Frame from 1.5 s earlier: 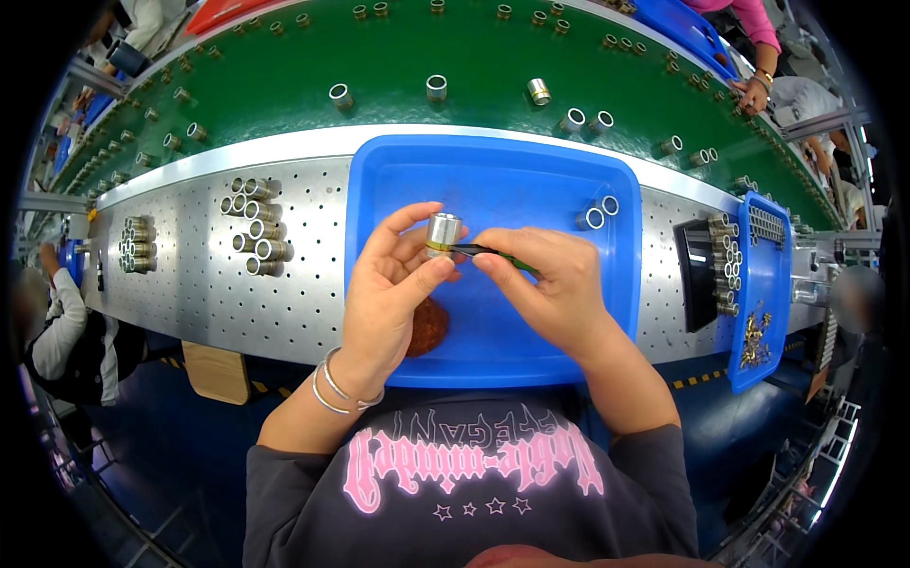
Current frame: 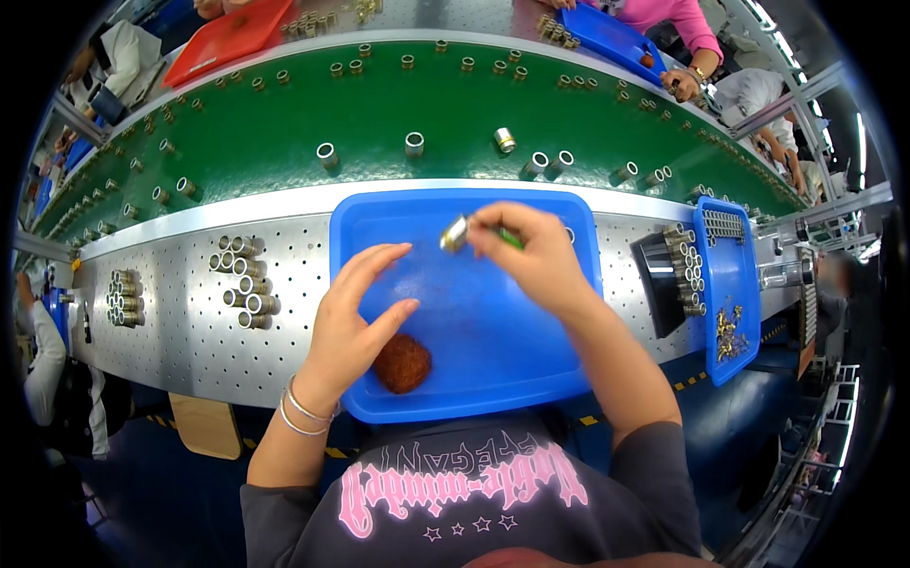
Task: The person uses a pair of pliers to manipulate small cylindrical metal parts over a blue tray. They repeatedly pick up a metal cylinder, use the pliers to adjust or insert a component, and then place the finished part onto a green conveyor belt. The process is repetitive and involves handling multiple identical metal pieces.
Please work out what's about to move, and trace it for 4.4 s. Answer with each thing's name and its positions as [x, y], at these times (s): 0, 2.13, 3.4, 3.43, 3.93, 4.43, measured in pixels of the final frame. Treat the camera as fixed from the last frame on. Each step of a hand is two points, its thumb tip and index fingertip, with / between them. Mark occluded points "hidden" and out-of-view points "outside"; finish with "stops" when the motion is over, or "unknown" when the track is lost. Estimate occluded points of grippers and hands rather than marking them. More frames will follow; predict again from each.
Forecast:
green-handled snip pliers: [508, 237] [587, 189] [595, 186] [595, 187] [593, 188] [604, 194]
silver metal cylinder with brass end: [455, 234] [409, 152] stops
left hand: [407, 306]/[407, 252] [421, 248]/[422, 242] [427, 260]/[397, 276] stops
right hand: [469, 240]/[465, 231] [570, 182]/[563, 190] [577, 182]/[567, 194] [577, 183]/[567, 194] [573, 184]/[565, 194] [567, 196]/[592, 206]

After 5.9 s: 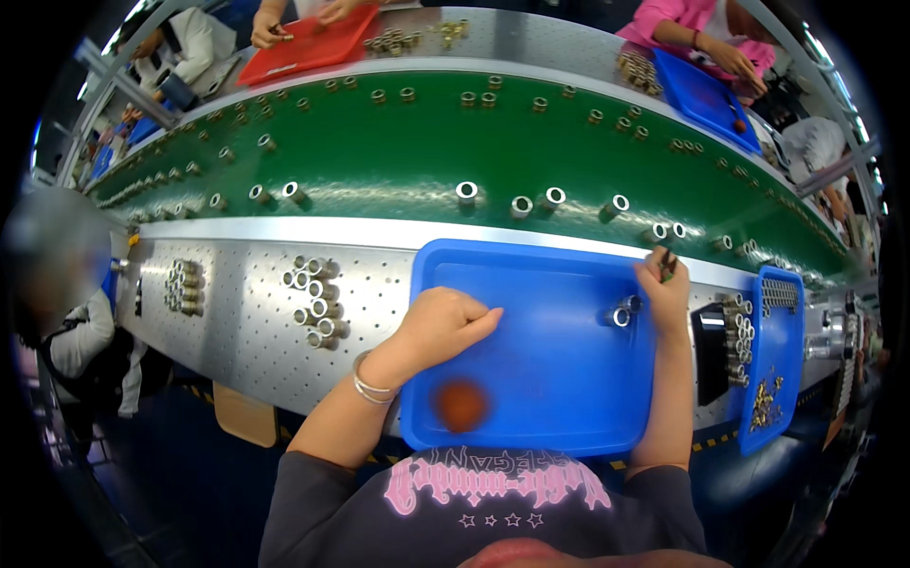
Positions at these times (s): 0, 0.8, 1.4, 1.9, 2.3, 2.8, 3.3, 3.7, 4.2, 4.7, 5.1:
green-handled snip pliers: [667, 264] [672, 258] [675, 257] [677, 255] [663, 249] [654, 256] [652, 244] [647, 238] [656, 235] [660, 231] [686, 261]
left hand: [497, 316]/[464, 329] [488, 308]/[506, 304] [481, 302]/[488, 302] [500, 295]/[505, 297] [465, 285]/[492, 276] [429, 505]/[441, 493] [454, 449]/[458, 429] [452, 435]/[442, 430] [439, 404]/[434, 409] [415, 421]/[408, 417] [405, 446]/[401, 442]

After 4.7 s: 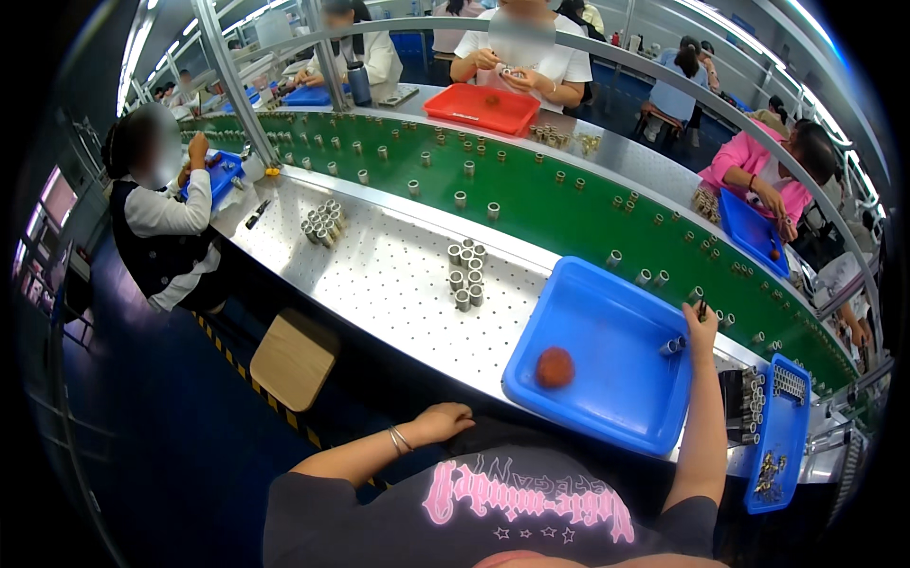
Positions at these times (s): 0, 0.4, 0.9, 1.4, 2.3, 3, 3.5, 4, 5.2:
green-handled snip pliers: [701, 310] [717, 340] [715, 347] [716, 345] [716, 367] [713, 365] [707, 360] [713, 357] [702, 394]
left hand: [474, 422]/[465, 419] [466, 431]/[460, 430] [456, 329]/[443, 344] [459, 333]/[445, 349] [547, 302]/[567, 284] [570, 325]/[591, 284] [637, 384]/[659, 353] [568, 343]/[584, 335] [570, 386]/[590, 344]
right hand: [685, 306]/[695, 320] [699, 334]/[708, 349] [699, 338]/[706, 353] [698, 338]/[707, 356] [698, 355]/[707, 372] [694, 352]/[703, 370] [690, 348]/[699, 368] [704, 344]/[703, 351] [609, 414]/[612, 353]

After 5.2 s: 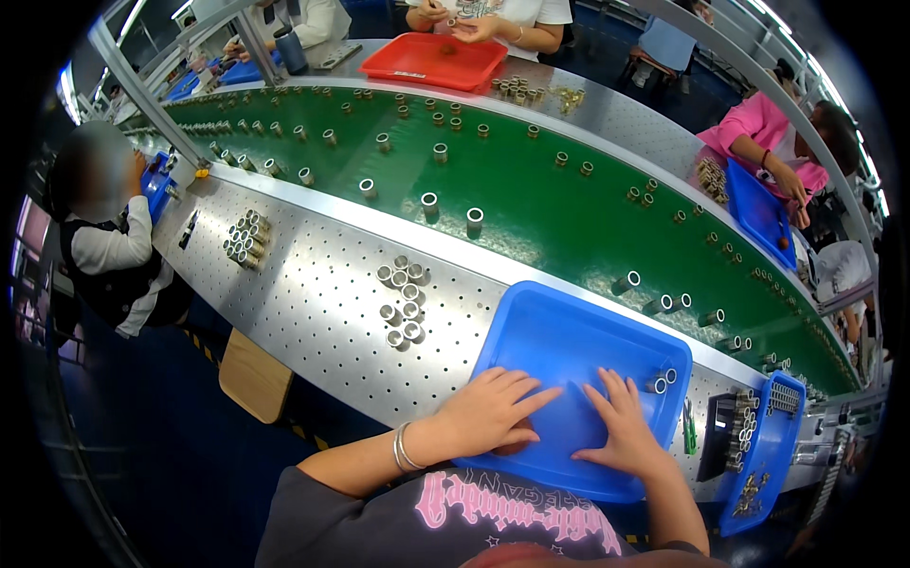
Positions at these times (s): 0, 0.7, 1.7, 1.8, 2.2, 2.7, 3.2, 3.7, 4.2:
left hand: [532, 435]/[558, 389] [537, 454]/[568, 405] [520, 436]/[538, 409] [517, 436]/[537, 410] [527, 463]/[559, 420] [525, 436]/[547, 406] [519, 412]/[532, 397] [547, 358]/[587, 385] [560, 353]/[576, 366]
right hand: [577, 458]/[587, 390] [519, 428]/[512, 410] [552, 464]/[576, 402] [540, 464]/[561, 401] [532, 430]/[529, 405] [513, 460]/[523, 407] [494, 436]/[496, 426] [515, 429]/[519, 416] [531, 438]/[531, 417]

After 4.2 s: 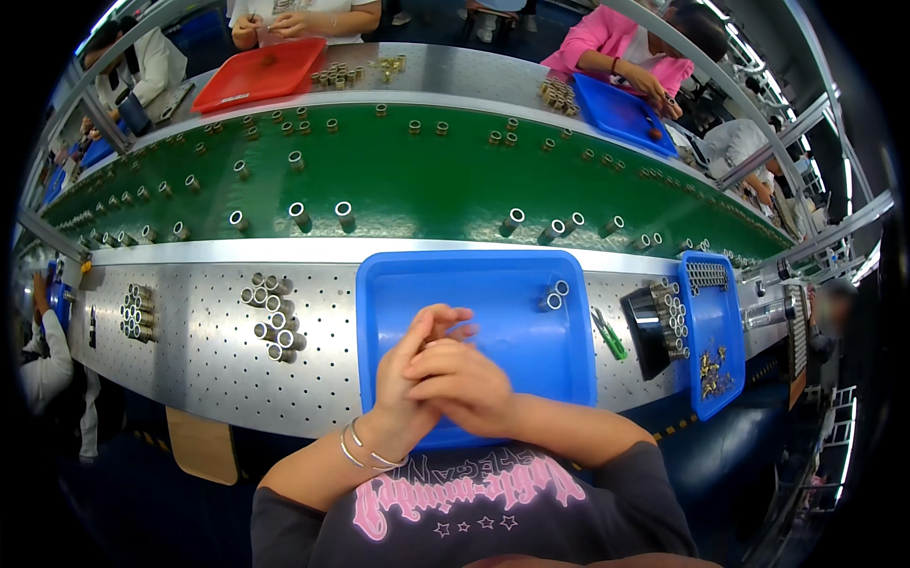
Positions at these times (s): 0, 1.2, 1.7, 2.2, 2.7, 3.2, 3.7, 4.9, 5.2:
green-handled snip pliers: [609, 335] [609, 335] [611, 333] [611, 334] [638, 322] [414, 188] [324, 158] [435, 351] [497, 327]
silver metal cylinder with brass end: [296, 160] [296, 160] [296, 160] [296, 160] [296, 160] [296, 160] [304, 160] [384, 275] [428, 333]
reddish-brown fuzzy ball: hidden [430, 355] [423, 376] [416, 393] stops
left hand: [421, 310]/[444, 317] [425, 310]/[443, 330] [442, 422]/[460, 383] [409, 366]/[409, 344] outside [165, 557]/outside [373, 317]/[372, 325] [433, 350]/[429, 309] [415, 339]/[414, 306]
right hand: [426, 402]/[410, 381] [453, 363]/[443, 328] [617, 337]/[624, 314] [608, 333]/[616, 319] [654, 314]/[646, 309] [400, 190]/[395, 182] [331, 159]/[329, 154] [441, 349]/[426, 328] [459, 345]/[462, 346]

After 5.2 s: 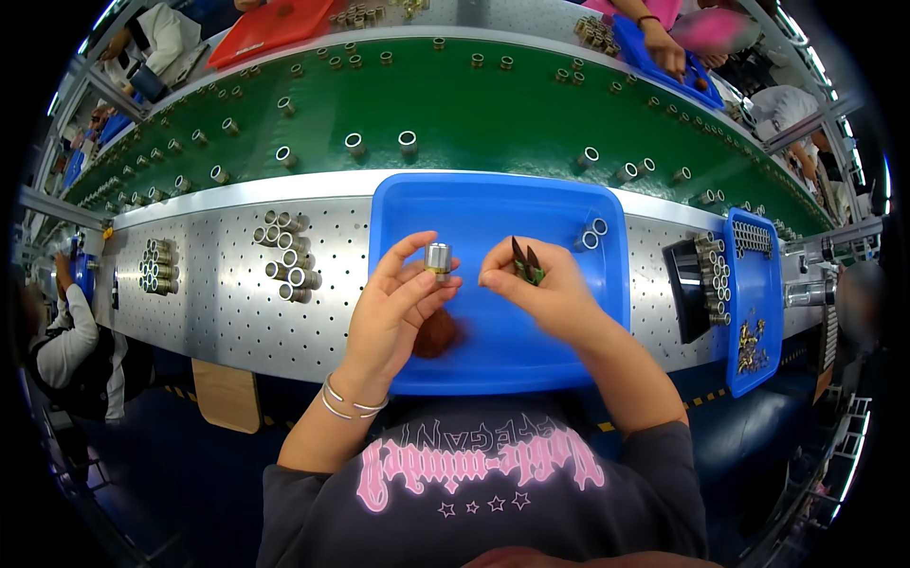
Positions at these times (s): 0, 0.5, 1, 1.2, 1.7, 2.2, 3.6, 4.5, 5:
green-handled snip pliers: [528, 264] [535, 279] [508, 253] [534, 252] [545, 263] [548, 273] [536, 268] [497, 272] [512, 277]
silver metal cylinder with brass end: [439, 260] [451, 258] [459, 268] [452, 259] [446, 259] [448, 267] [471, 279] [444, 255] [455, 263]
left hand: [434, 274]/[435, 238] [449, 276]/[437, 230] [448, 281]/[449, 238] [432, 269]/[441, 237] [431, 273]/[436, 235] [446, 283]/[449, 245] [468, 296]/[467, 259] [440, 269]/[443, 234] [447, 273]/[450, 241]
right hand: [482, 281]/[486, 283] [496, 281]/[498, 257] [497, 256]/[500, 242] [503, 252]/[513, 242] [505, 259]/[517, 251] [503, 272]/[513, 266] [493, 272]/[497, 264] [476, 284]/[478, 258] [478, 282]/[482, 263]

